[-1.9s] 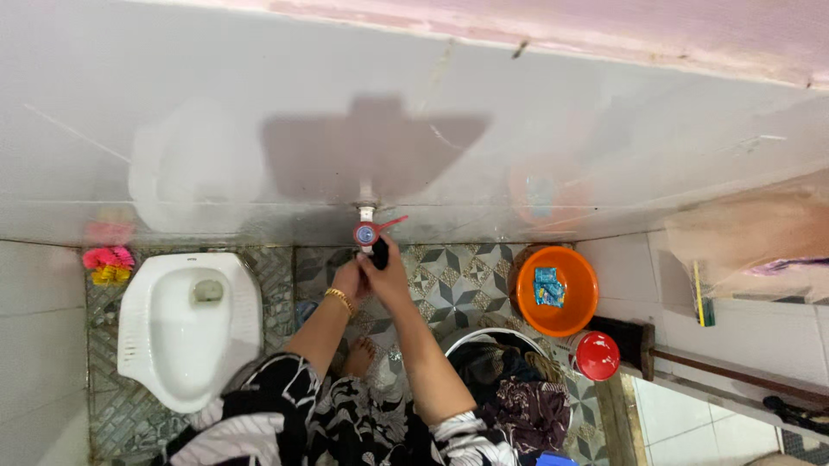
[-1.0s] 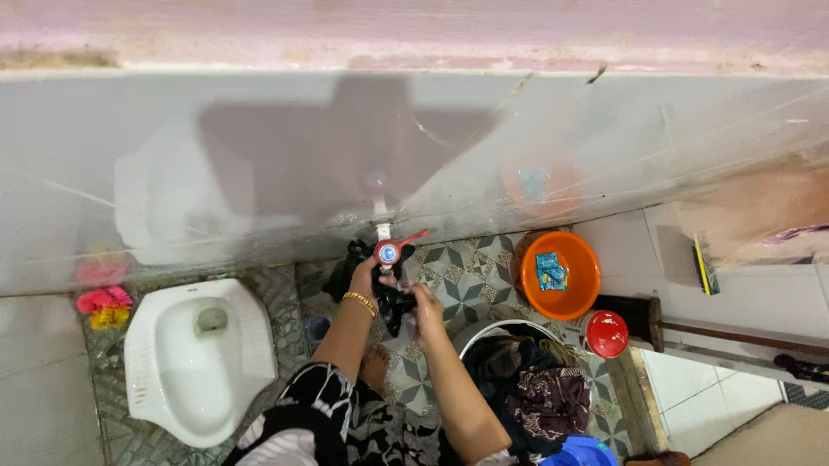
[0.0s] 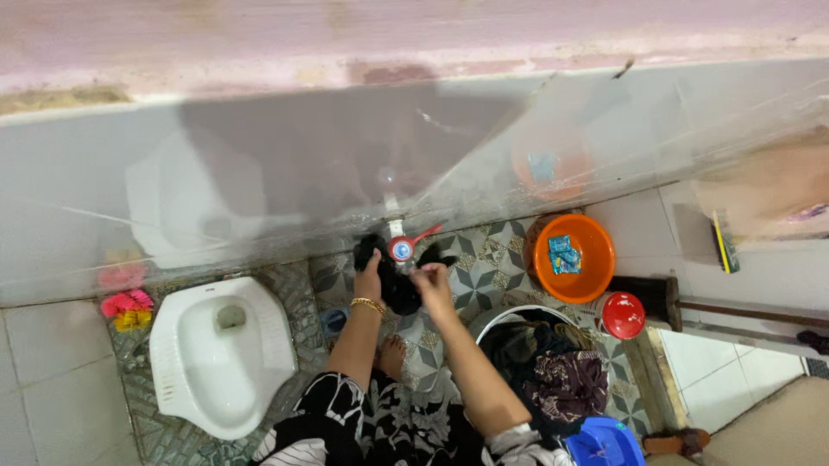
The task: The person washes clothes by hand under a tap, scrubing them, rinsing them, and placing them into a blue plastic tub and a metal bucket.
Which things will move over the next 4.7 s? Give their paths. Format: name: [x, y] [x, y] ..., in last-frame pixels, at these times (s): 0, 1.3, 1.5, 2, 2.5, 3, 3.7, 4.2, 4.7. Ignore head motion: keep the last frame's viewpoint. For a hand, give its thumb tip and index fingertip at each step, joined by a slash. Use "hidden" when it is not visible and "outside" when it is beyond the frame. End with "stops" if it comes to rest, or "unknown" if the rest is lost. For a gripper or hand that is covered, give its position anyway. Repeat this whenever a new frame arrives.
black garment: [395, 280] [435, 295] [440, 314] [409, 323] [410, 328] [399, 313] [433, 304] [402, 320] [483, 294]
left hand: [374, 248]/[380, 250] [425, 292]/[446, 292] [428, 332]/[451, 338] [412, 321]/[424, 330] [403, 341]/[424, 334] [393, 302]/[391, 291] [390, 269]/[405, 267] [377, 315]/[392, 319] [468, 267]/[466, 253]
right hand: [413, 270]/[419, 265] [452, 284]/[436, 288] [462, 275]/[441, 273] [432, 264]/[451, 268] [445, 267]/[420, 274] [422, 279]/[429, 264] [451, 305]/[464, 287] [397, 288]/[409, 269] [494, 326]/[515, 321]

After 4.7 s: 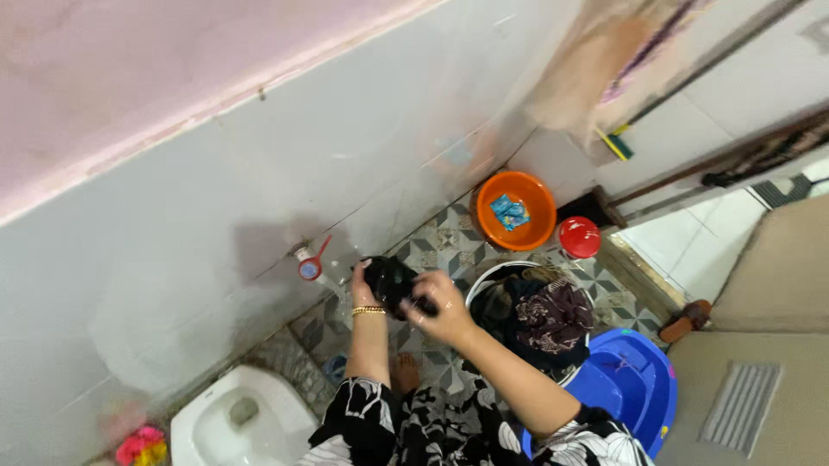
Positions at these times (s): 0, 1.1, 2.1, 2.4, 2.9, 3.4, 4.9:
black garment: [392, 285] [398, 237] [415, 306] [426, 276] [469, 283] [500, 311] [546, 322]
left hand: [376, 269]/[371, 258] [408, 226]/[412, 224] [480, 324]/[486, 311] [479, 270]/[482, 256] [518, 273]/[514, 258] [524, 295]/[510, 266] [535, 292]/[536, 288]
right hand: [403, 306]/[417, 292] [432, 262]/[449, 257] [463, 312]/[431, 282] [463, 264]/[460, 259] [509, 301]/[521, 286] [575, 303]/[574, 302] [644, 317]/[646, 314]

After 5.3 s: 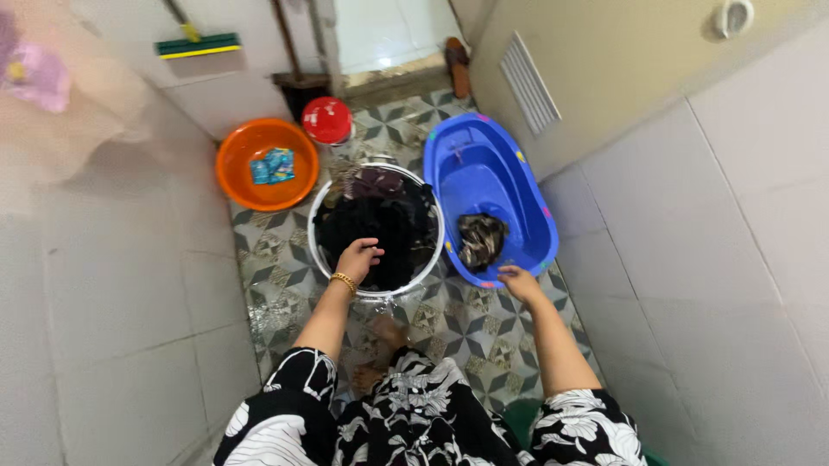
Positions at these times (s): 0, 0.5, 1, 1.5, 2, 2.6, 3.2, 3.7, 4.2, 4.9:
brown patterned cloth: [481, 241] [481, 241] [496, 250] [508, 242] [410, 218] outside outside outside outside outside
left hand: [373, 247]/[378, 240] [464, 234]/[469, 229] [459, 244]/[461, 242] [443, 244]/[445, 243] [362, 244]/[358, 239] outside outside outside outside outside
right hand: [493, 272]/[496, 264] [505, 270]/[507, 267] [480, 269]/[516, 274] [520, 249]/[518, 246] [473, 244]/[455, 220] [240, 444]/[165, 443] outside outside outside outside

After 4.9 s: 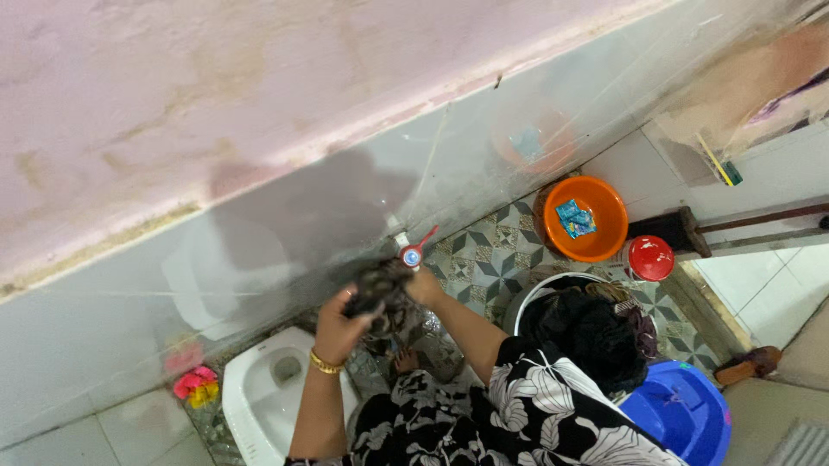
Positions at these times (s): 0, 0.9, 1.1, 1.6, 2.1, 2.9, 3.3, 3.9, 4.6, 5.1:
brown patterned cloth: [385, 304] [425, 300] [417, 306] [387, 311] [399, 308] [385, 292] [405, 285] [382, 313] [409, 302] [411, 316]
left hand: [378, 308]/[368, 297] [418, 281]/[418, 260] [399, 297]/[405, 281] [344, 300]/[349, 288] [408, 309]/[402, 286] [372, 296]/[383, 289] [382, 266]/[400, 255] [368, 326]/[381, 323] [396, 263]/[398, 257] [392, 296]/[408, 299]
right hand: [405, 280]/[402, 264] [438, 304]/[446, 286] [419, 332]/[423, 293] [428, 319]/[432, 307] [412, 301]/[405, 286] [394, 290]/[393, 281] [439, 280]/[437, 278] [377, 289]/[383, 285] [411, 333]/[422, 295] [403, 272]/[401, 276]

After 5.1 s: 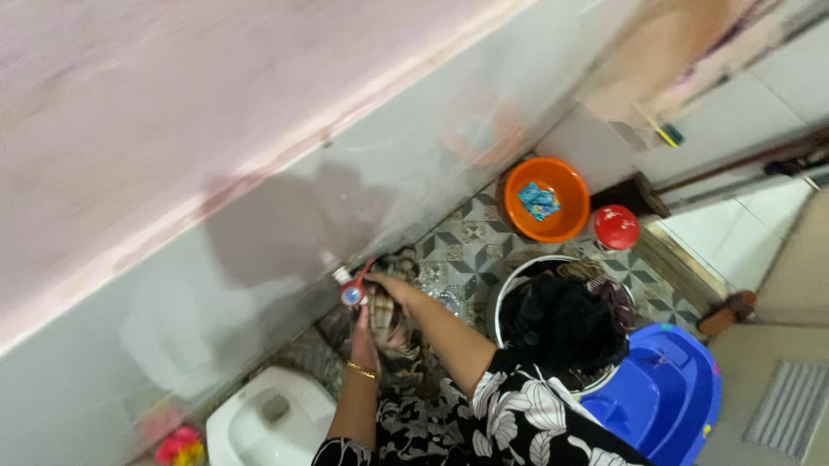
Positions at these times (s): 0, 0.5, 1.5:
brown patterned cloth: [389, 317] [364, 303] [349, 320]
left hand: [364, 303]/[382, 301] [338, 303]/[353, 295] [308, 324]/[345, 304]
right hand: [369, 277]/[370, 281] [358, 326]/[357, 312] [354, 333]/[356, 310]

